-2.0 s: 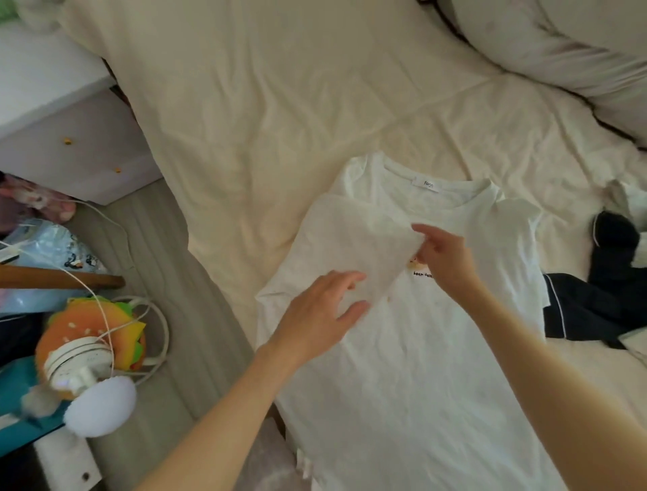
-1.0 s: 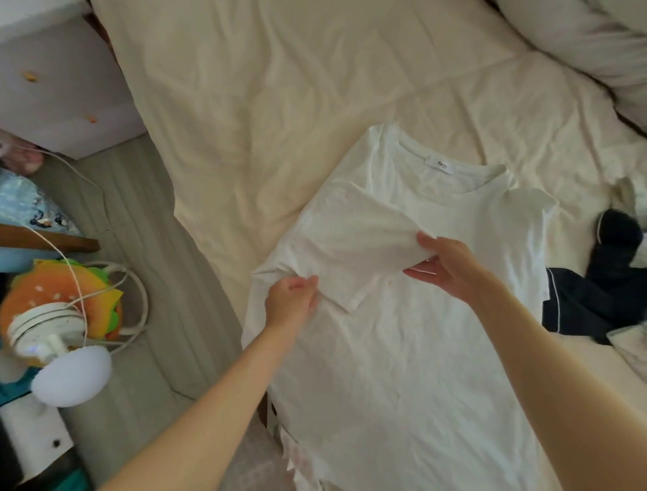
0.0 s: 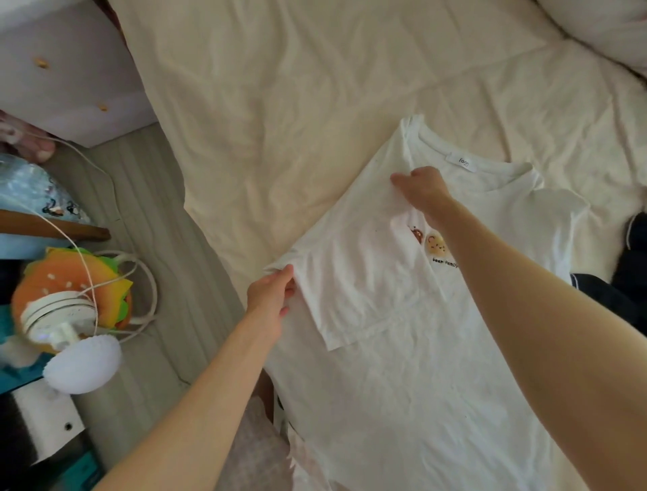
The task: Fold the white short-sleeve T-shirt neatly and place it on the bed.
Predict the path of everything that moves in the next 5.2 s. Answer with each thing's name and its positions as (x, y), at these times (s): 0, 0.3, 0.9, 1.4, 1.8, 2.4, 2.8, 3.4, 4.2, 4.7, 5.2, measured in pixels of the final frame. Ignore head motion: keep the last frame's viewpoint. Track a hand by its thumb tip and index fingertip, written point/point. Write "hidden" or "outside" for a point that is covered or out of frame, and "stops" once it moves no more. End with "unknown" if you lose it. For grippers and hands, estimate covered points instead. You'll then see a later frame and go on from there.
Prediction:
white short-sleeve T-shirt: (425, 329) (422, 316) (413, 310) (404, 313) (412, 320) (426, 322) (446, 326) (426, 323) (430, 334) (434, 332) (426, 329)
left hand: (291, 266)/(294, 269) (278, 256)/(290, 254) (276, 249)/(282, 246) (319, 286)/(311, 292) (377, 294)/(381, 260) (382, 288)/(384, 266) (391, 265)/(386, 261) (491, 253)/(469, 242) (519, 222)/(514, 231) (476, 285)/(460, 265) (446, 289)/(434, 278)
right hand: (394, 174)/(402, 189) (371, 129)/(368, 132) (350, 127)/(347, 136) (420, 219)/(428, 215) (562, 287)/(563, 292) (577, 303)/(577, 321) (592, 298)/(591, 310) (506, 338)/(483, 344) (553, 353)/(552, 346) (516, 349)/(512, 346) (490, 349)/(488, 343)

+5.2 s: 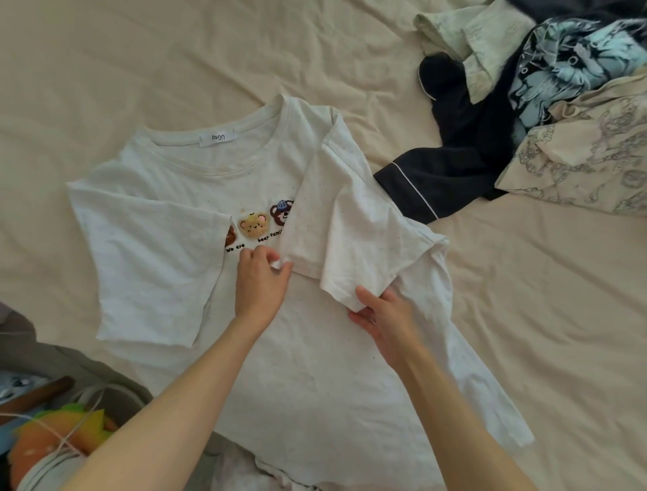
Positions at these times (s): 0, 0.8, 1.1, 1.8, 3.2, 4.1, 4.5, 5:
white short-sleeve T-shirt: (288, 309) (282, 314) (284, 307) (292, 287) (278, 321) (336, 358) (361, 378) (340, 353)
left hand: (288, 258)/(276, 254) (268, 242)/(266, 237) (287, 196)/(273, 184) (350, 126)/(333, 101) (307, 418)/(302, 376) (480, 461)/(472, 413) (481, 481)/(491, 465) outside
right hand: (357, 286)/(356, 280) (343, 304)/(340, 305) (411, 243)/(403, 253) (432, 229)/(442, 232) (483, 397)/(485, 395) (513, 440)/(520, 441) (569, 480)/(552, 453) (551, 465)/(539, 437)

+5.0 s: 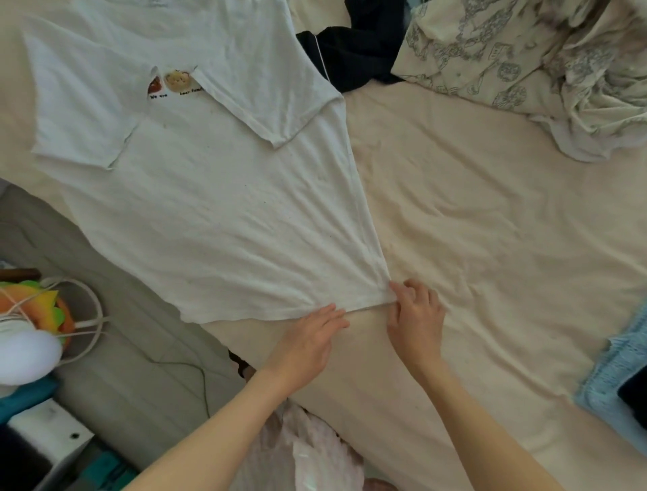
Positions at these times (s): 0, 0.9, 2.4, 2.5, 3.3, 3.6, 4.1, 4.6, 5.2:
white short-sleeve T-shirt: (212, 167) (197, 179) (167, 200) (160, 205) (80, 50) (124, 31) (169, 66) (164, 70) (201, 174)
left hand: (319, 336)/(343, 322) (96, 248)/(67, 244) (37, 356)/(32, 355) (14, 353)/(10, 352) outside outside (37, 147)/(22, 167) (36, 155)/(45, 159) (50, 257)/(59, 260)
right hand: (398, 308)/(393, 286) (223, 303)/(225, 273) (369, 289)/(371, 284) (367, 282)/(372, 276) outside outside (315, 95)/(307, 108) (312, 99)/(317, 110) (353, 232)/(366, 239)

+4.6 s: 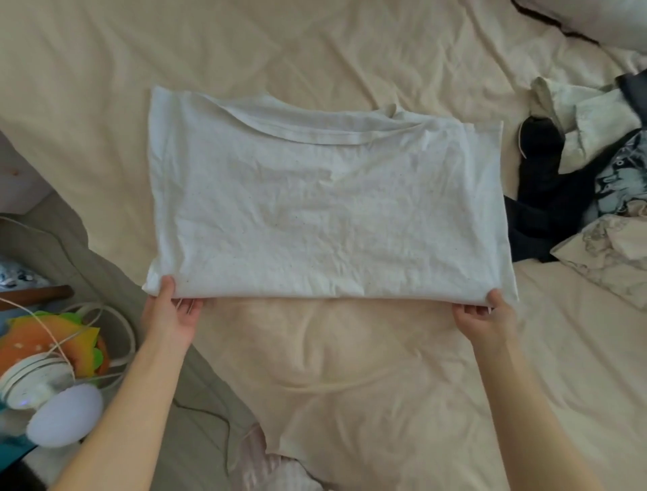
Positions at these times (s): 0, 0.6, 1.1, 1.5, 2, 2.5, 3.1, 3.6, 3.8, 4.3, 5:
white short-sleeve T-shirt: (329, 208) (344, 327) (346, 330) (342, 328) (351, 318) (358, 372) (440, 357) (449, 360) (446, 353) (444, 357) (472, 415)
left hand: (172, 273)/(174, 270) (171, 395)/(171, 387) (289, 246)/(291, 248) (232, 249)/(227, 233) (201, 350)/(213, 359) (206, 383)/(203, 396) (398, 425)/(412, 394) (355, 430)/(391, 394) (346, 429)/(382, 394) (342, 424)/(366, 400) (392, 388)/(384, 370)
right hand: (483, 284)/(474, 282) (502, 441)/(503, 437) (417, 269)/(406, 274) (412, 272)/(402, 268) (321, 400)/(321, 361) (368, 403)/(359, 386) (488, 395)/(490, 406) (513, 430)/(515, 437) (505, 421)/(506, 427) (495, 414)/(508, 424) (579, 433)/(576, 440)

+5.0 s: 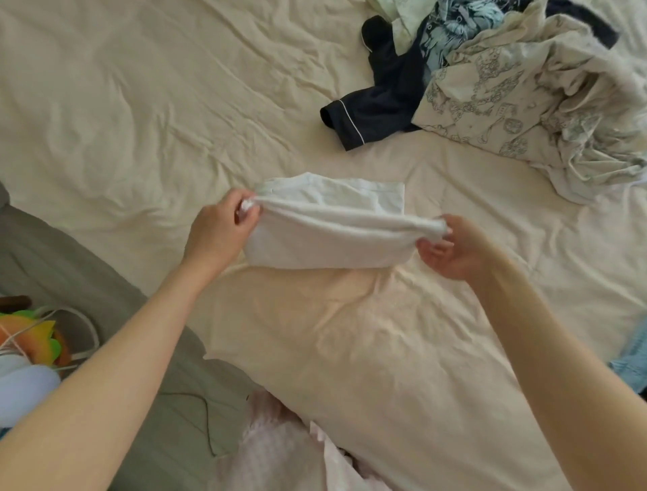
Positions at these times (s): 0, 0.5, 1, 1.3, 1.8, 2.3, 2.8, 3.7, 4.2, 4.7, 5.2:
white short-sleeve T-shirt: (334, 223) (333, 215) (330, 221) (327, 222) (326, 222) (325, 221) (381, 290) outside outside outside outside
left hand: (255, 205)/(250, 198) (277, 219)/(277, 215) (252, 201)/(233, 202) (289, 216)/(282, 187) (254, 211)/(256, 219) (262, 202)/(258, 197) (303, 270)/(298, 257) outside outside outside outside
right hand: (428, 222)/(426, 227) (338, 236)/(343, 205) (337, 232)/(341, 197) (351, 206)/(354, 178) (399, 204)/(395, 218) (394, 213)/(391, 214) (487, 306)/(478, 301) outside outside outside outside

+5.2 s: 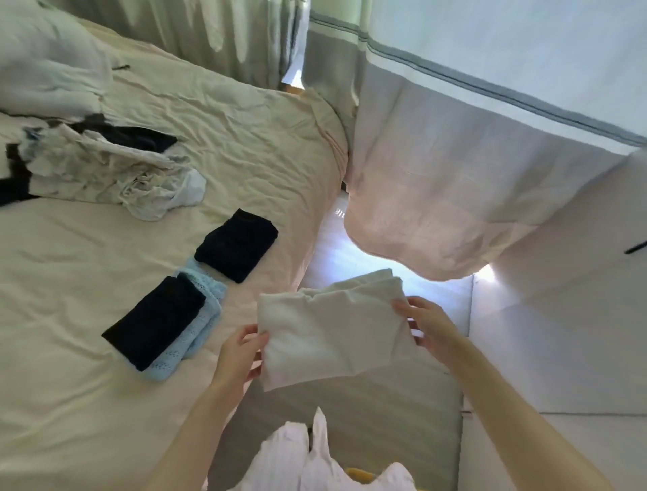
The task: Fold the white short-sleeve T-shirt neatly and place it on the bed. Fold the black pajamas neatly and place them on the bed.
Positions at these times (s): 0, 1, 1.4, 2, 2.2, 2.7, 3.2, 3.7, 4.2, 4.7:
white short-sleeve T-shirt: (334, 329) (230, 242) (232, 245) (231, 240) stops
left hand: (268, 332)/(268, 326) (193, 262)/(181, 269) (226, 254)/(207, 240) (162, 259)/(139, 241) (126, 318)/(96, 295) outside unknown
right hand: (392, 305)/(390, 306) (244, 193)/(248, 192) (240, 229)/(231, 216) (216, 203)/(206, 171) (195, 248)/(186, 209) outside outside outside outside outside

